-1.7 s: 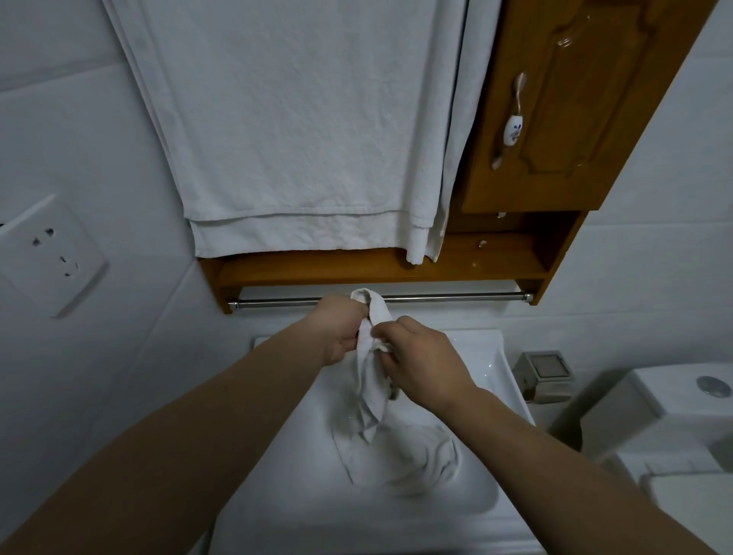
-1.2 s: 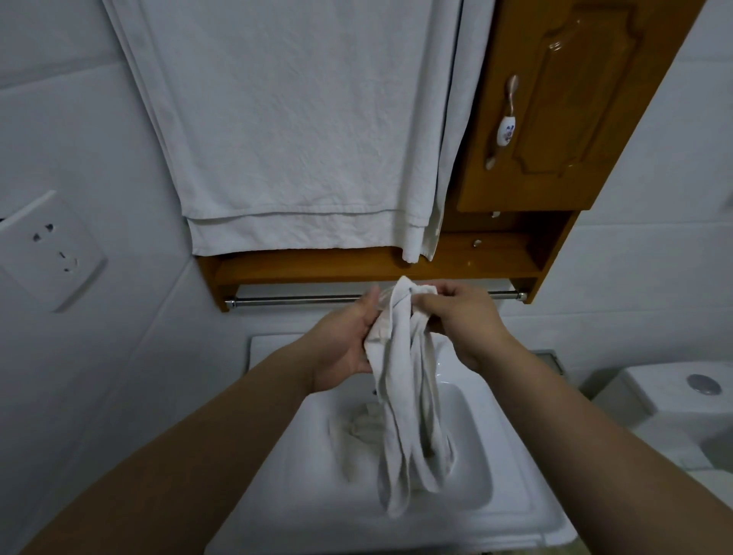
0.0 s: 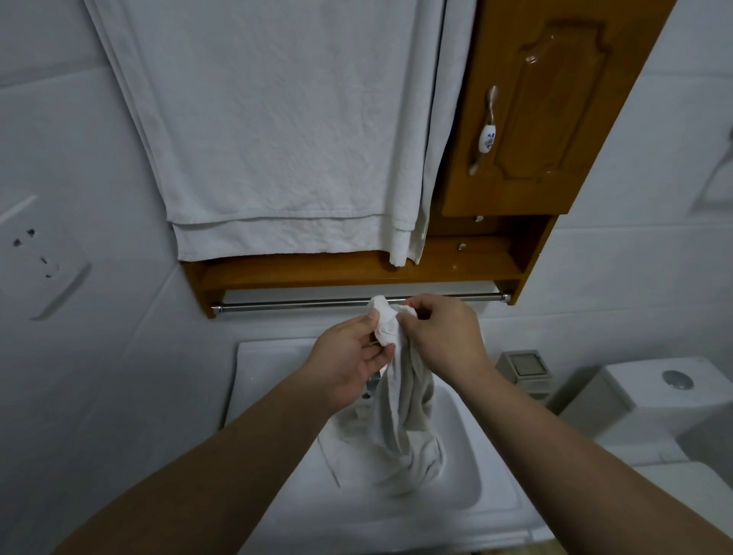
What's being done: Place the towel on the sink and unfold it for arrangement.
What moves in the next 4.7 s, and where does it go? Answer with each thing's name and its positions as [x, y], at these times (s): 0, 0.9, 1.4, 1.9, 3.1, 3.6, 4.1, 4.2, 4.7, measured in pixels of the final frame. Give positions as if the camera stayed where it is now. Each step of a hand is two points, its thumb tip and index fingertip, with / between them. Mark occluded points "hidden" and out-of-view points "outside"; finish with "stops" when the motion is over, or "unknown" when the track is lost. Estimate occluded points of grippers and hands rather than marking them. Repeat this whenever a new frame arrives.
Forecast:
small white hand towel: [403, 383] [393, 373] [399, 382] [385, 372] [401, 398] [413, 385] [388, 377] [395, 373] [414, 383]
left hand: [377, 317]/[387, 316] [373, 307]/[391, 310] [389, 305]/[404, 308] [402, 298]/[391, 314] [415, 356]/[424, 361] [400, 321]/[397, 303] [394, 284]/[396, 291] [383, 282]/[388, 294] [409, 297]/[408, 300]
right hand: [403, 309]/[399, 303] [391, 331]/[387, 302] [411, 300]/[402, 304] [414, 303]/[401, 305] [406, 315]/[402, 308] [408, 308]/[403, 307] [415, 308]/[406, 298] [416, 309]/[407, 300] [428, 308]/[417, 295]

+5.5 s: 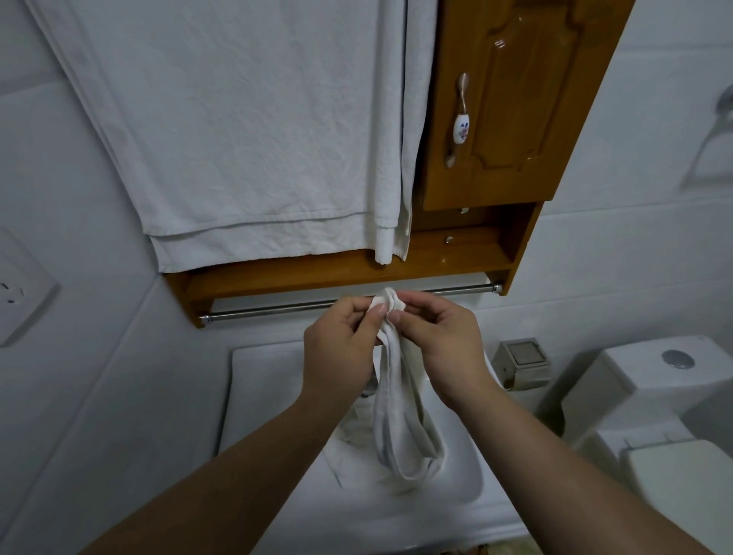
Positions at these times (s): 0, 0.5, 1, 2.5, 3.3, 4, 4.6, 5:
small white hand towel: [399, 389] [385, 386] [391, 392] [391, 386] [373, 392] [375, 384] [391, 385] [371, 375]
left hand: [379, 304]/[383, 304] [378, 311]/[378, 293] [372, 311]/[374, 298] [378, 307]/[383, 295] [355, 303]/[367, 299] [369, 313]/[372, 303] [373, 322]/[380, 308] [374, 305]/[374, 287]
right hand: [392, 313]/[392, 292] [396, 309]/[387, 288] [403, 303]/[393, 290] [395, 301]/[393, 290] [392, 311]/[385, 297] [387, 309]/[374, 298] [379, 307]/[367, 296] [375, 302]/[377, 301]

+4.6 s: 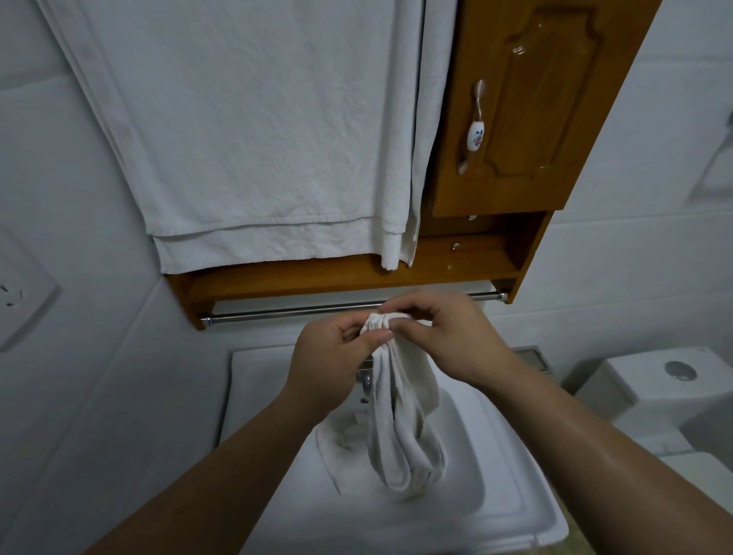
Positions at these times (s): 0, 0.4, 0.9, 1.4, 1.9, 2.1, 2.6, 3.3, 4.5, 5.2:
small white hand towel: [401, 398] [381, 387] [370, 356] [374, 334] [353, 333] [357, 325] [347, 326] [346, 341] [394, 302] [399, 279]
left hand: [383, 332]/[391, 318] [384, 315]/[385, 296] [345, 270]/[353, 282] [328, 267]/[334, 274] [333, 252]/[336, 243] [328, 245]/[331, 236] [324, 246]/[329, 239] [336, 250]/[340, 243] [328, 221]/[334, 232] [344, 209]/[351, 206]
right hand: [390, 317]/[378, 305] [386, 311]/[387, 310] [388, 343]/[390, 340] [422, 284]/[419, 274] [409, 291]/[398, 269] [411, 297]/[400, 289] [403, 313]/[396, 302] [384, 307]/[383, 279] [441, 254]/[432, 231] [451, 183]/[439, 179]

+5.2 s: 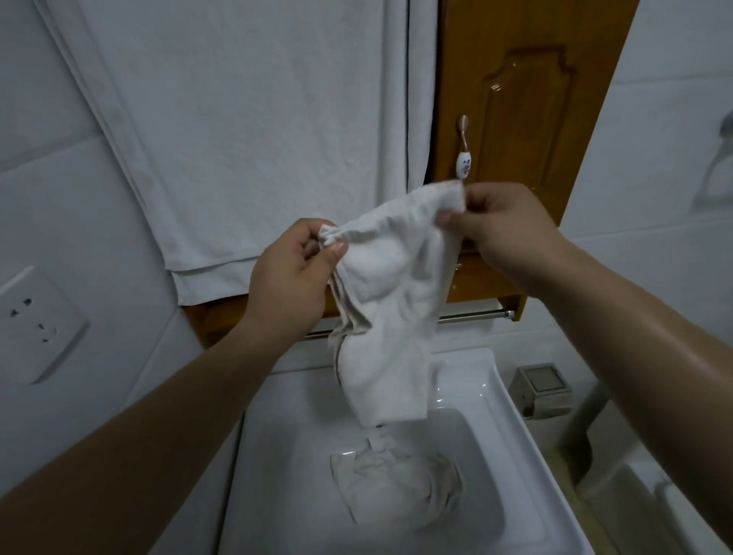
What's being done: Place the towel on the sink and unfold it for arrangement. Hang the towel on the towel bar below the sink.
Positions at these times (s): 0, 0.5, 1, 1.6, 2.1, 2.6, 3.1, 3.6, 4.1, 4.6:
small white hand towel: [392, 303] [413, 341] [457, 341] [464, 375] [455, 327] [458, 351] [466, 349] [449, 354] [452, 354] [468, 353]
left hand: [338, 241]/[343, 239] [367, 269]/[369, 273] [417, 295]/[415, 299] [434, 329]/[432, 335] [428, 310]/[422, 319] [432, 316]/[420, 335] [409, 308]/[397, 329] [404, 311]/[396, 330] [404, 309]/[396, 330] [463, 327]/[452, 319]
right hand: [435, 213]/[424, 210] [448, 260]/[434, 254] [490, 289]/[483, 290] [497, 327]/[497, 331] [489, 304]/[485, 298] [449, 326]/[456, 315] [441, 297]/[444, 303] [435, 321]/[452, 320] [432, 312]/[445, 320] [458, 314]/[459, 317]

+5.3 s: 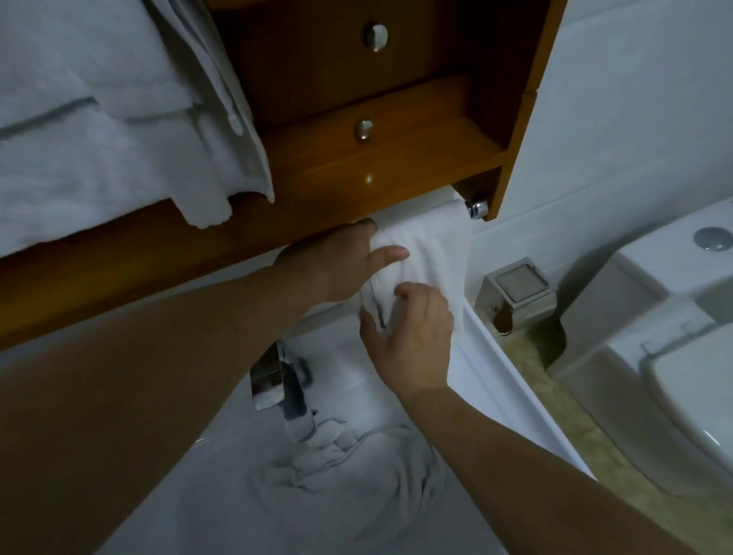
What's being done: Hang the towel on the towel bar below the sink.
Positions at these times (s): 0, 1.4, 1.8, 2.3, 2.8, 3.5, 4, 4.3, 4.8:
small white hand towel: [426, 257] [419, 263] [420, 280] [416, 278] [417, 272] [417, 278] [418, 274] [414, 274] [419, 267]
left hand: [405, 249]/[367, 245] [398, 231]/[368, 248] stops
right hand: [366, 314]/[395, 294] [414, 291]/[417, 289] [419, 357]/[427, 354] [431, 340]/[391, 346] [382, 319]/[386, 305] [373, 337]/[385, 315] [386, 348]/[390, 342] [375, 340]/[380, 334] [388, 349]/[396, 342]

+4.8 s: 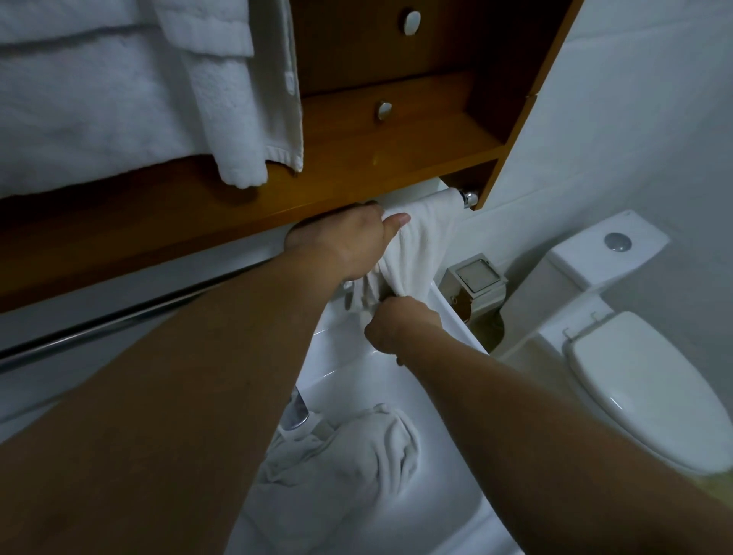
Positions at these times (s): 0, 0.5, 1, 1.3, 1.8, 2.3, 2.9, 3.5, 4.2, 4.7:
small white hand towel: [416, 249] [413, 253] [414, 260] [410, 265] [408, 271] [402, 262] [395, 271] [418, 269] [412, 261] [421, 252]
left hand: [402, 211]/[375, 227] [401, 211]/[374, 225] [400, 215]/[374, 219] [403, 211]/[373, 229] [401, 212]/[373, 227] [401, 210]/[375, 228] [400, 218]/[369, 227] [398, 234]/[372, 212] [386, 241]/[365, 205] [431, 259]/[417, 198]
right hand: [380, 330]/[384, 324] [385, 333]/[383, 313] [400, 341]/[390, 327] [377, 350]/[376, 345] [362, 380]/[366, 361] [404, 320]/[403, 302] [400, 237]/[401, 218] [396, 255]/[389, 223] [415, 256]/[393, 214] [410, 240]/[405, 207]

